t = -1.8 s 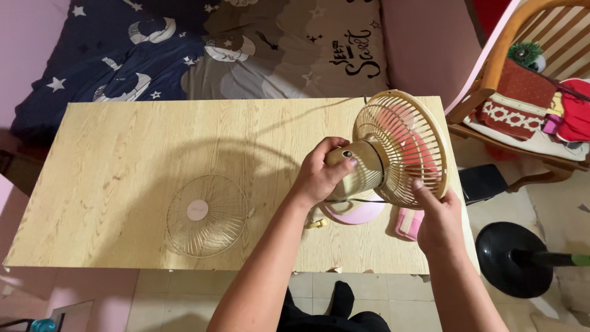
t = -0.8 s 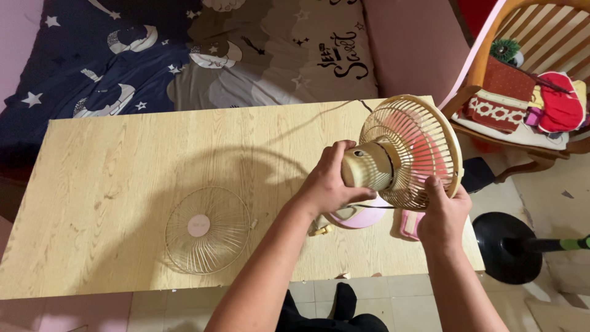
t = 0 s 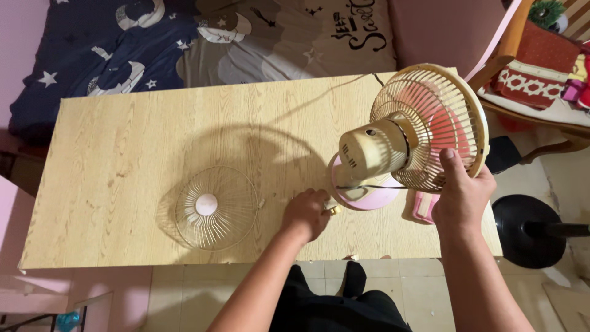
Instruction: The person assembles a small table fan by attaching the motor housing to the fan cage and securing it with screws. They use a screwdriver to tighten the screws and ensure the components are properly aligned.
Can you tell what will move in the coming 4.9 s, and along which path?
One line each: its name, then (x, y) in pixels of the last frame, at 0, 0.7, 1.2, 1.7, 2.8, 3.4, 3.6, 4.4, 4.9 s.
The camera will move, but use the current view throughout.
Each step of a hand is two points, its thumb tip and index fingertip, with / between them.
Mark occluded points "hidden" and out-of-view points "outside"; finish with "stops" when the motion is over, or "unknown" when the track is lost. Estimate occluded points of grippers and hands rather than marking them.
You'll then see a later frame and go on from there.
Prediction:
small cream oscillation knob: (261, 203) hidden hidden (340, 141) (370, 141) (366, 149) (370, 147) stops
left hand: (329, 213)/(326, 202) (262, 207)/(261, 206) (267, 203)/(265, 200) (337, 146)/(335, 140) (370, 138)/(360, 142) (360, 135)/(357, 144) (367, 133)/(362, 144) (360, 137)/(357, 145) (368, 135)/(366, 138)
right hand: (450, 152)/(451, 147) (455, 155)/(455, 148) (452, 153)/(450, 149) (442, 163)/(446, 154) (434, 169)/(436, 162) (432, 171)/(435, 165) (434, 172)/(436, 165) (430, 173)/(432, 167) (428, 171)/(431, 164)

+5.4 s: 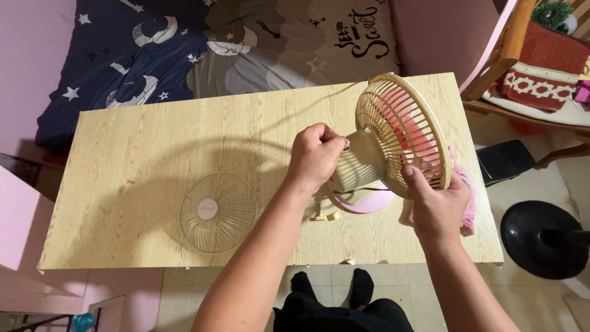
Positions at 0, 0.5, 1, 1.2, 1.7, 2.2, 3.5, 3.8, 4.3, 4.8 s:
small beige and pink table fan: (383, 150) (385, 151) (385, 151) (386, 151) (386, 150) (390, 146) (394, 142) (398, 143) (387, 138) (371, 131)
small cream oscillation knob: (346, 143) (347, 143) (348, 142) (350, 140) (351, 119) stops
tiny metal screw: hidden hidden hidden hidden hidden hidden (324, 150) (334, 145) (336, 152) (331, 150)
left hand: (342, 139)/(339, 144) (345, 139)/(342, 140) (347, 138)/(341, 140) (345, 137)/(340, 135) (289, 191)/(285, 185) (272, 204)/(269, 202) (322, 153)/(324, 149) (334, 147)/(335, 145) (331, 157)/(334, 153) (329, 152)/(328, 146)
right hand: (410, 170)/(413, 161) (410, 169)/(415, 161) (411, 167)/(415, 161) (417, 164)/(420, 157) (421, 160)/(423, 154) (431, 157)/(430, 150) (444, 147)/(435, 136) (448, 148)/(441, 136) (438, 133)/(428, 120) (419, 112)/(411, 107)

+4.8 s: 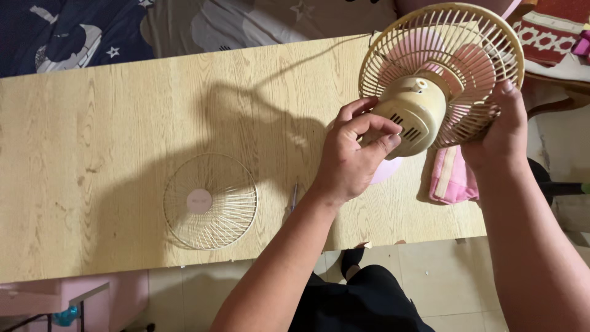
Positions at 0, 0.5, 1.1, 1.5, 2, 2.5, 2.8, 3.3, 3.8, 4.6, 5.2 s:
small beige and pink table fan: (426, 100) (415, 97) (415, 99) (392, 96) (390, 101) (386, 106) (372, 112) (376, 111) (385, 106) (383, 108) (380, 107)
tiny metal screw: (399, 134) (362, 119) hidden hidden hidden hidden hidden hidden hidden hidden hidden
left hand: (398, 137)/(395, 128) (363, 120)/(361, 120) (392, 116)/(377, 86) (390, 120)/(365, 95) (385, 115)/(358, 98) (388, 104)/(367, 89) (375, 109)/(355, 96) (381, 125)/(358, 95) (383, 136)/(355, 99) (383, 136)/(352, 100) (322, 115)/(328, 107)
right hand: (506, 80)/(480, 68) (493, 71)/(455, 58) (489, 73)/(461, 60) (459, 52)/(430, 50) (438, 77)/(427, 80) (437, 81)/(423, 86) (416, 81)/(410, 88) (412, 61)/(433, 75) (443, 57)/(440, 70) (439, 56)/(434, 70) (437, 54)/(435, 74)

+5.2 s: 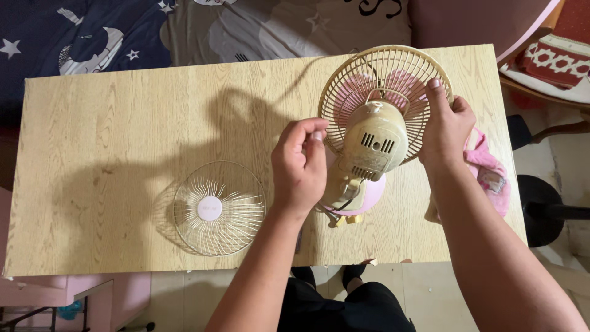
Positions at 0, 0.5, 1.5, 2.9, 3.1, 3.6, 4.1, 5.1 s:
blue-handled screwdriver: (299, 238) hidden hidden hidden hidden (303, 212) (287, 192) (340, 183)
left hand: (318, 133)/(325, 126) (369, 152)/(368, 147) (373, 151)/(371, 144) (372, 156)/(366, 141) (327, 169)/(318, 165) (303, 233)/(292, 225) (281, 215)/(275, 204) (329, 196)/(327, 182)

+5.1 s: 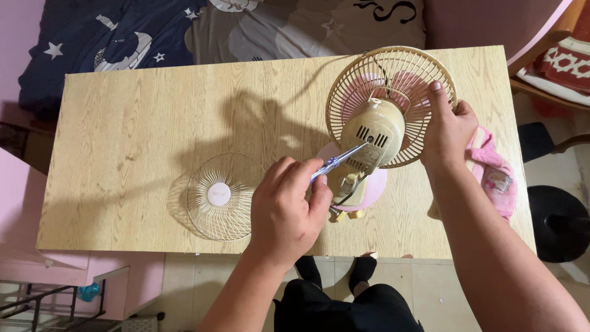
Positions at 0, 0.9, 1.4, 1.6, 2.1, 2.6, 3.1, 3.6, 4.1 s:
blue-handled screwdriver: (330, 165) (295, 153) (291, 200) (289, 186) (304, 177) (303, 184) stops
yellow plastic-headed bolt: (340, 216) (340, 216) (340, 216) (340, 216) (340, 216) (339, 219) (334, 214) (361, 206) hidden
left hand: (321, 178)/(319, 165) (290, 177)/(288, 170) (297, 211)/(289, 213) (293, 205)/(283, 193) (299, 197)/(298, 192) (339, 219)/(335, 209) (331, 216)/(329, 208) (368, 214)/(364, 206) (369, 195)/(368, 189)
right hand: (438, 84)/(436, 98) (437, 83)/(436, 100) (441, 82)/(438, 98) (440, 81)/(436, 95) (438, 81)/(436, 96) (431, 83)/(434, 104) (432, 83)/(433, 91) (422, 92)/(426, 94) (431, 103)/(437, 101)

